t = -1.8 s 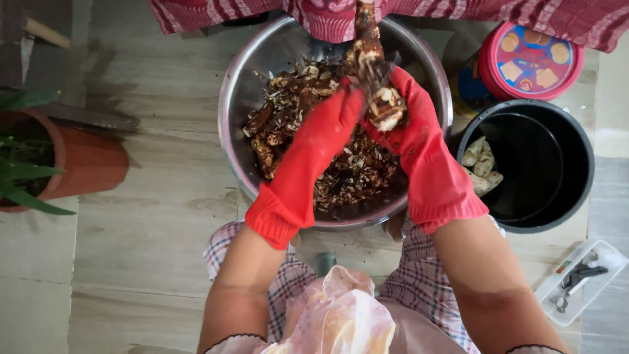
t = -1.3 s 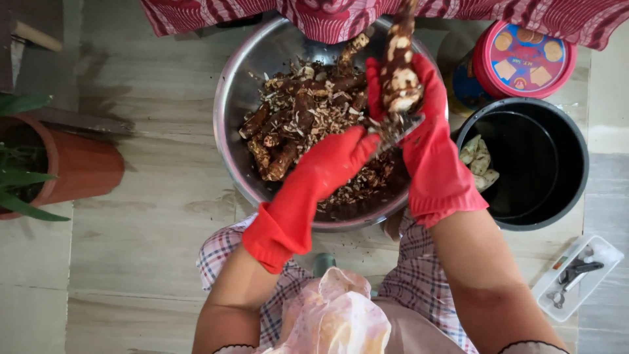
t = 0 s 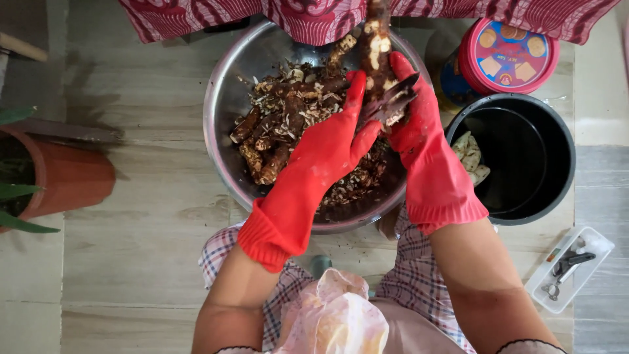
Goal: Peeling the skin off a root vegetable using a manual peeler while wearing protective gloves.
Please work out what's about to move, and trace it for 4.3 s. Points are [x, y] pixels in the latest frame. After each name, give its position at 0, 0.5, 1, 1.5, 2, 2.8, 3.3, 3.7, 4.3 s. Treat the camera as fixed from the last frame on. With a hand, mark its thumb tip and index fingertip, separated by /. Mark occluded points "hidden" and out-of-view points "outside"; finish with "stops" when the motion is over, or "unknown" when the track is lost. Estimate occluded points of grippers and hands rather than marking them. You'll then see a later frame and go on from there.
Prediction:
long brown-skinned root vegetable: [378, 57] [373, 61] [362, 94] [359, 98] [375, 95] [391, 89] [380, 69] [386, 53] [387, 52]
yellow-handled metal peeler: [385, 104] [362, 111] [345, 74] [338, 68] [328, 112] [321, 141] stops
black-handled white Y-peeler: hidden hidden hidden hidden hidden hidden [353, 92] [382, 111] [374, 113]
left hand: [370, 123]/[354, 71] [352, 130]/[337, 81] [341, 95]/[331, 50] [333, 86]/[328, 56] [325, 119]/[333, 107] [336, 175]/[330, 169] [350, 130]/[342, 89] [376, 149]/[371, 107] [373, 150]/[364, 109]
right hand: [398, 67]/[375, 63] [391, 66]/[369, 67] [379, 83]/[350, 93] [372, 90]/[341, 99] [389, 76]/[363, 80] [404, 77]/[379, 80] [391, 83]/[386, 62] [402, 67]/[393, 63] [402, 69]/[396, 56]

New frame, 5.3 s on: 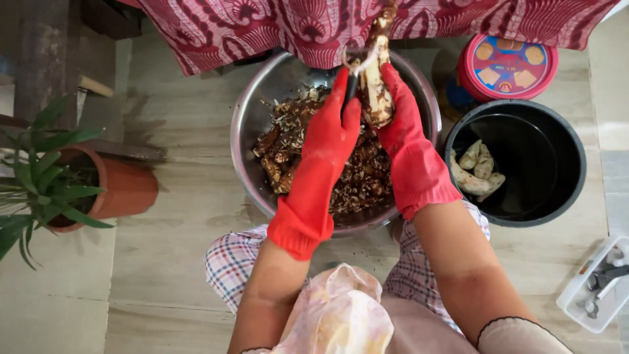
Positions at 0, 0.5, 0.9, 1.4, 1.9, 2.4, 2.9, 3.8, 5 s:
long brown-skinned root vegetable: [376, 71] [382, 71] [386, 72] [379, 80] [376, 77] [364, 88] [380, 80] [368, 86] [363, 85]
black-handled white Y-peeler: [354, 75] [353, 75] [370, 139] [361, 105] [356, 68] [347, 111] [355, 146] [353, 75] [345, 76]
left hand: [355, 110]/[346, 75] [353, 107]/[343, 74] [364, 166]/[359, 132] [361, 137]/[352, 103] [355, 97]/[345, 66] [349, 137]/[340, 109] [351, 171]/[344, 141] [353, 104]/[342, 73] [348, 111]/[335, 74]
right hand: [390, 71]/[373, 66] [395, 71]/[376, 70] [396, 74]/[380, 75] [388, 78]/[373, 69] [394, 71]/[375, 72] [377, 78]/[363, 84] [386, 78]/[372, 74] [387, 72]/[365, 72] [384, 76]/[368, 74]

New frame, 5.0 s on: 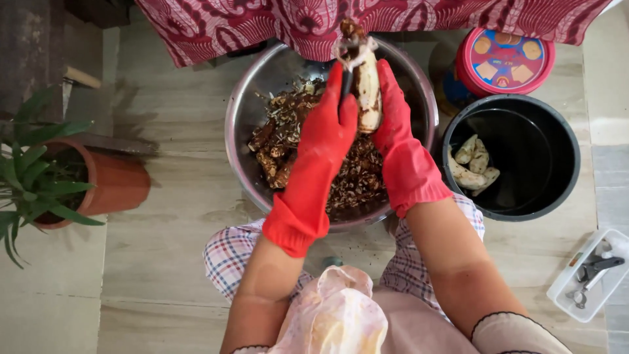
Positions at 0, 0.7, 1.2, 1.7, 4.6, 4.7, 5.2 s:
long brown-skinned root vegetable: [366, 81] [363, 84] [371, 77] [371, 76] [380, 71] [370, 71] [364, 74]
black-handled white Y-peeler: [349, 71] [353, 92] [352, 68] [340, 75] [348, 69] [353, 60] [346, 67]
left hand: [351, 107]/[338, 69] [355, 126]/[346, 93] [354, 104]/[342, 68] [345, 112]/[333, 80] [347, 101]/[339, 70] [353, 96]/[341, 62] [346, 100]/[337, 65]
right hand: [387, 71]/[372, 69] [377, 73]/[359, 72] [390, 74]/[377, 71] [389, 67]/[371, 68] [396, 55]/[371, 65] [392, 62]/[377, 63] [383, 65]/[376, 64]

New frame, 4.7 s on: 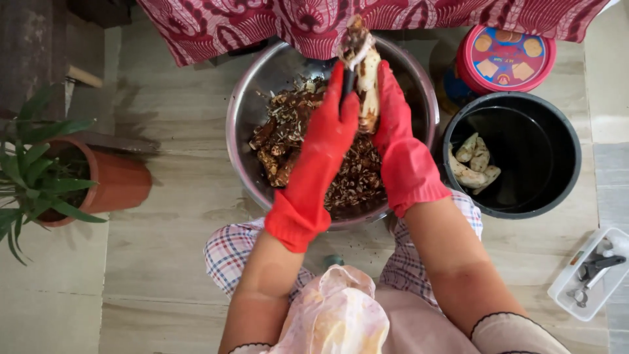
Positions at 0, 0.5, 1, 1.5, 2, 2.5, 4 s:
long brown-skinned root vegetable: [368, 77] [362, 80] [364, 80] [373, 76] [386, 69] [377, 73] [387, 65]
black-handled white Y-peeler: [351, 67] [344, 74] [341, 60] [344, 91] [339, 96] [359, 117] [360, 102]
left hand: [351, 103]/[338, 68] [343, 107]/[334, 71] [343, 92]/[331, 60] [339, 118]/[339, 86] [335, 124]/[332, 92] [349, 140]/[352, 105] [354, 133]/[348, 97]
right hand: [390, 68]/[375, 68] [381, 71]/[373, 69] [386, 71]/[359, 80] [392, 67]/[372, 69] [404, 62]/[366, 72] [395, 65]/[361, 85] [402, 57]/[379, 69]

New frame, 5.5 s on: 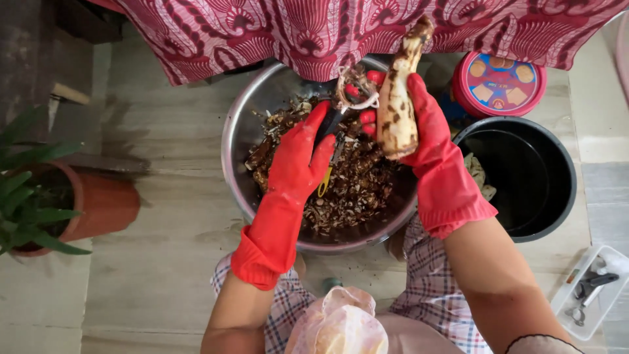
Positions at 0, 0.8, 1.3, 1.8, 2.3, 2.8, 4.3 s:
long brown-skinned root vegetable: [400, 92] [401, 90] [400, 82] [404, 77] [409, 86] [397, 96] [380, 107]
black-handled white Y-peeler: [342, 108] [342, 108] [328, 99] [327, 100] [351, 113] [346, 128] [333, 135]
left hand: [331, 142]/[328, 106] [331, 141]/[328, 105] [314, 128]/[323, 109] [310, 127]/[325, 114] [334, 136]/[345, 121] [338, 119]/[319, 86] [331, 111]/[326, 98]
right hand: [415, 76]/[375, 77] [423, 76]/[376, 71] [417, 68]/[376, 60] [411, 66]/[391, 54] [386, 99]/[386, 74] [365, 114]/[370, 90] [354, 120]/[358, 99]

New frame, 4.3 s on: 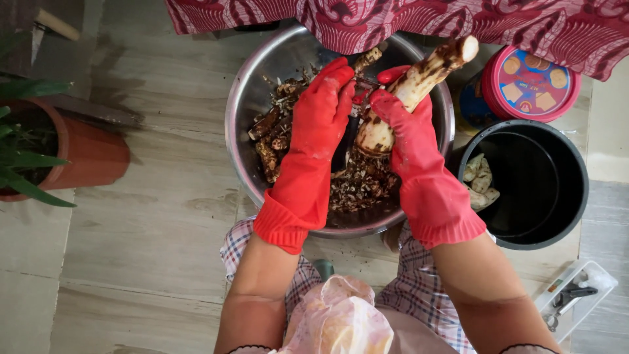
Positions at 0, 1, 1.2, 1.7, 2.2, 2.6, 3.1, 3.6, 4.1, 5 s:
long brown-skinned root vegetable: [409, 94] [424, 77] [422, 77] [462, 68] [435, 76] [463, 70] [433, 80] [457, 71] [482, 72] [482, 75]
black-handled white Y-peeler: [352, 118] [384, 76] [401, 75] [393, 138] [410, 77] [391, 128] [415, 74] [402, 112] [398, 130] [415, 123]
left hand: [353, 91]/[350, 75] [374, 124]/[369, 77] [386, 122]/[388, 75] [374, 160]/[382, 129] [394, 117]/[396, 76] [374, 155]/[380, 121] [399, 116]/[401, 72] [383, 147]/[388, 108] [380, 162]/[386, 127] [394, 160]/[404, 123]
right hand: [378, 104]/[386, 82] [447, 59]/[411, 59] [449, 63]/[433, 49] [500, 49]/[470, 39] [465, 53]/[443, 45] [505, 49]/[469, 39] [473, 50]/[435, 49] [503, 41]/[461, 28] [536, 52]/[498, 32] [546, 48]/[504, 30]

